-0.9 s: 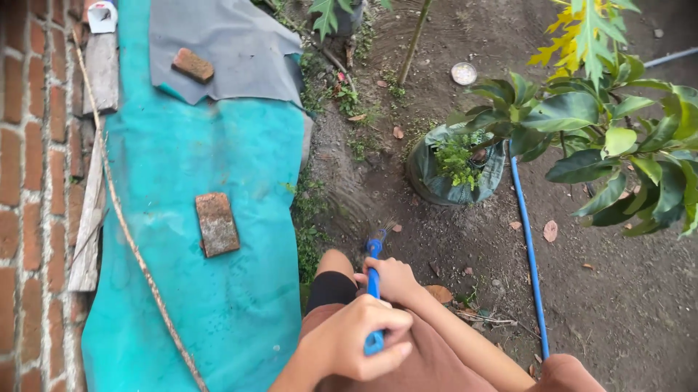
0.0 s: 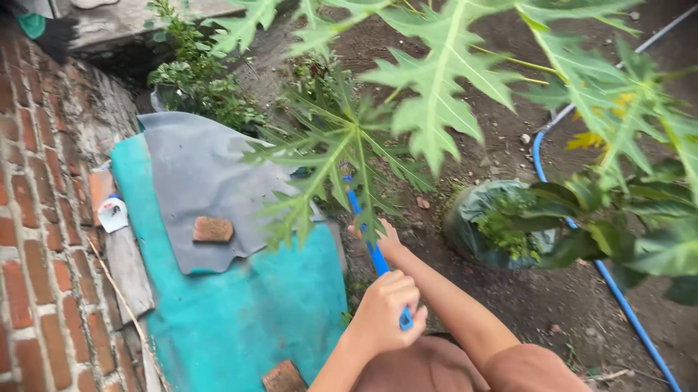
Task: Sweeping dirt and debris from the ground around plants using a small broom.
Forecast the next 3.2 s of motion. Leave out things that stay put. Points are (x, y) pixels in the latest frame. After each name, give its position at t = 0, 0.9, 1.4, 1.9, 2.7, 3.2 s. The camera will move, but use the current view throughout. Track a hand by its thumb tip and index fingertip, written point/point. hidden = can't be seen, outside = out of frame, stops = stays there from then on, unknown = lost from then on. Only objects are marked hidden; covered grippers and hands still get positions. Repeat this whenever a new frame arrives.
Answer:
blue-handled broom: (373, 248) (332, 216) (333, 228) (337, 253) (375, 207) (405, 268)
left hand: (423, 315)/(404, 316) (350, 237)/(333, 240) (357, 280)/(328, 275) (332, 304)/(301, 290) (372, 253)/(356, 247) (425, 328)/(403, 312)
right hand: (350, 231)/(358, 227) (317, 216)/(323, 209) (334, 220)/(332, 211) (329, 255)/(345, 254) (361, 217)/(372, 212) (387, 252)/(396, 253)

